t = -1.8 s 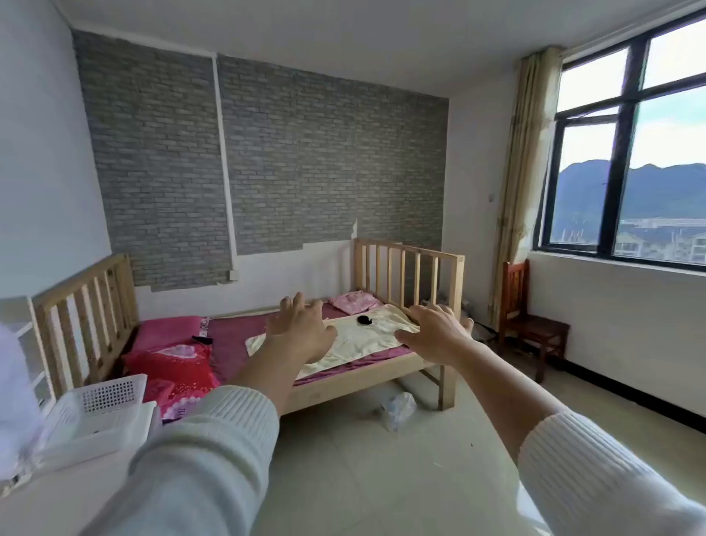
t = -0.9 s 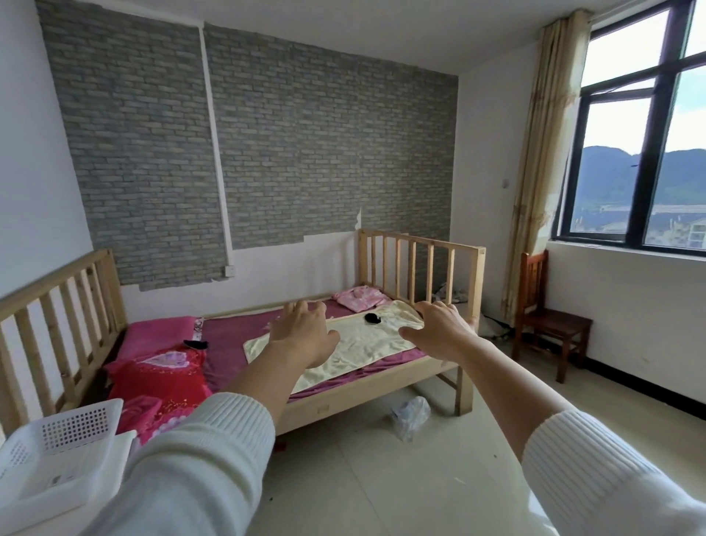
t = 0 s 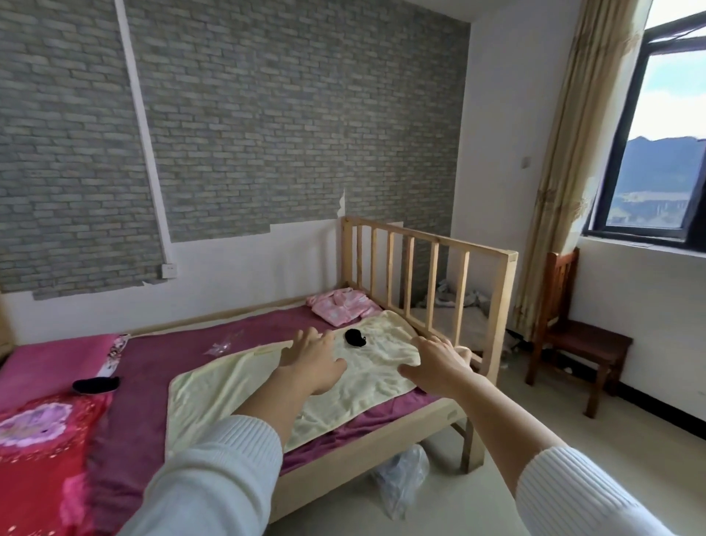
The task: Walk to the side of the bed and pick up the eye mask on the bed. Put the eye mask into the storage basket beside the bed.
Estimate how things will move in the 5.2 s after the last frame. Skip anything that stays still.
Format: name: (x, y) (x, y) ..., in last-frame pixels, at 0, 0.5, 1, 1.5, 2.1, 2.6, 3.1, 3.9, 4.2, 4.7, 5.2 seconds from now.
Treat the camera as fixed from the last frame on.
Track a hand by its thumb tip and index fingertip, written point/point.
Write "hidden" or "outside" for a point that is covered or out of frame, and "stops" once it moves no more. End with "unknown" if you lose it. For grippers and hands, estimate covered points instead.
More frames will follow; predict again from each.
pink and black eye mask: (354, 337) (354, 337) (354, 337) (354, 337) (354, 337) (355, 327) (364, 306) (362, 289) (356, 283) (360, 284) (355, 290)
left hand: (342, 356)/(331, 335) (363, 283)/(357, 272) (370, 284)/(363, 282) (356, 329)/(350, 329) (352, 346)/(352, 343) (350, 330)/(350, 335) (355, 311)/(361, 307) (357, 293)/(356, 294) (346, 289)/(348, 291) (356, 286)/(357, 284) (355, 288)/(356, 290)
right hand: (397, 364)/(409, 340) (394, 287)/(404, 276) (395, 283)/(400, 279) (379, 323)/(382, 323) (367, 345)/(360, 337) (363, 324)/(361, 326) (370, 295)/(367, 296) (371, 266)/(363, 262) (377, 281)/(378, 285) (366, 281)/(364, 279) (354, 294)/(357, 294)

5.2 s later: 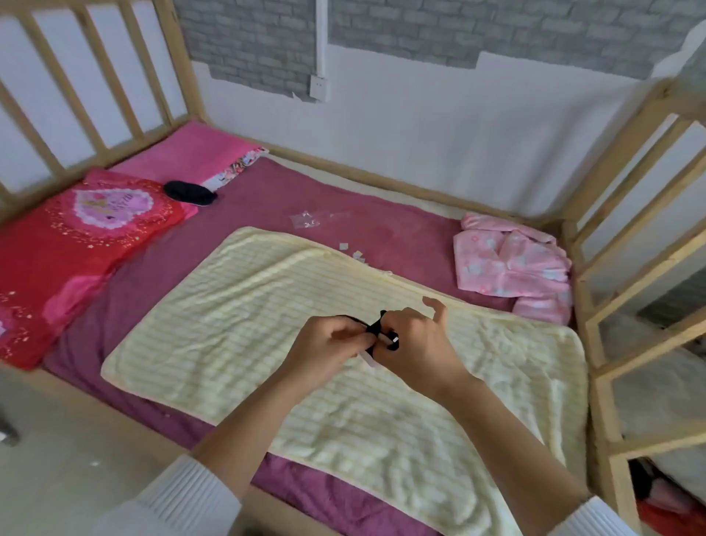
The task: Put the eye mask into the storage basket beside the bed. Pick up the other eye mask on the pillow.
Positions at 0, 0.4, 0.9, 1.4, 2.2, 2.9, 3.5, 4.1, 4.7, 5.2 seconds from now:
pink and black eye mask: (372, 339) (162, 382) outside outside outside outside outside stops
purple and black eye mask: (190, 193) (190, 193) (190, 193) (190, 193) (190, 193) (190, 193) (190, 193) (190, 193) (190, 193) (162, 183)
left hand: (374, 333)/(378, 338) (117, 353)/(113, 362) outside outside outside outside outside (69, 194)/(77, 194) (125, 221)/(130, 214) (132, 213)/(138, 215)
right hand: (378, 337)/(386, 344) (177, 365)/(172, 376) outside outside outside outside outside (110, 199)/(109, 204) (161, 200)/(178, 196) (156, 183)/(148, 184)

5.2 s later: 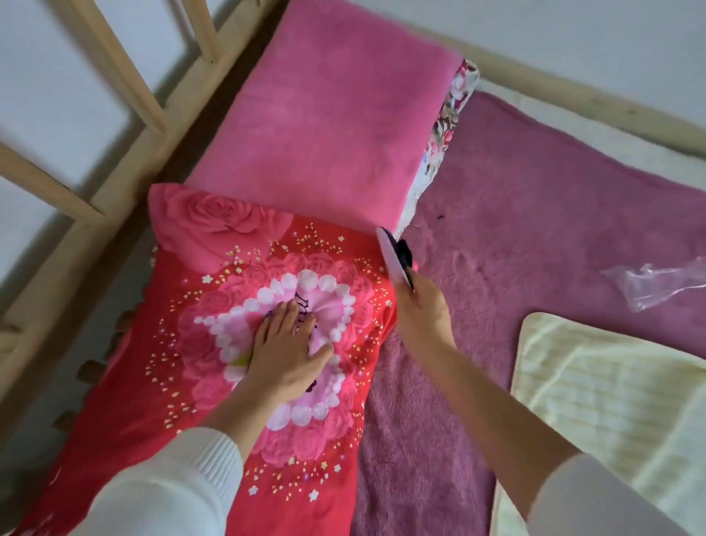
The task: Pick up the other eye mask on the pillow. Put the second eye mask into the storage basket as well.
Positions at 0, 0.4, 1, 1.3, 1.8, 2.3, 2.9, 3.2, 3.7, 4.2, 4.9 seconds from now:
purple and black eye mask: (395, 259) (333, 441) outside hidden hidden hidden hidden hidden hidden hidden hidden
left hand: (329, 340)/(315, 314) (313, 424)/(343, 420) unknown
right hand: (399, 275)/(384, 283) outside/(340, 528) unknown

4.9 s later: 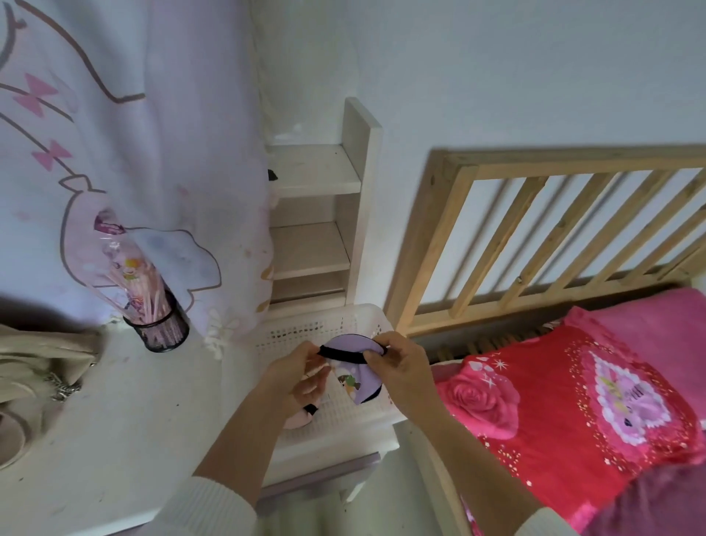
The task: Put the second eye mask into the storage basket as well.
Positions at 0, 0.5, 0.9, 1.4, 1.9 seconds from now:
purple and black eye mask: (356, 367) (361, 368) (340, 374) (338, 379) (335, 362)
left hand: (324, 353)/(325, 358) (317, 339)/(323, 343) (303, 344)/(312, 348) (304, 338)/(309, 345) (306, 355)/(312, 360)
right hand: (371, 354)/(368, 353) (375, 352)/(364, 349) (355, 377)/(341, 370) (344, 379)/(330, 373) (348, 355)/(340, 356)

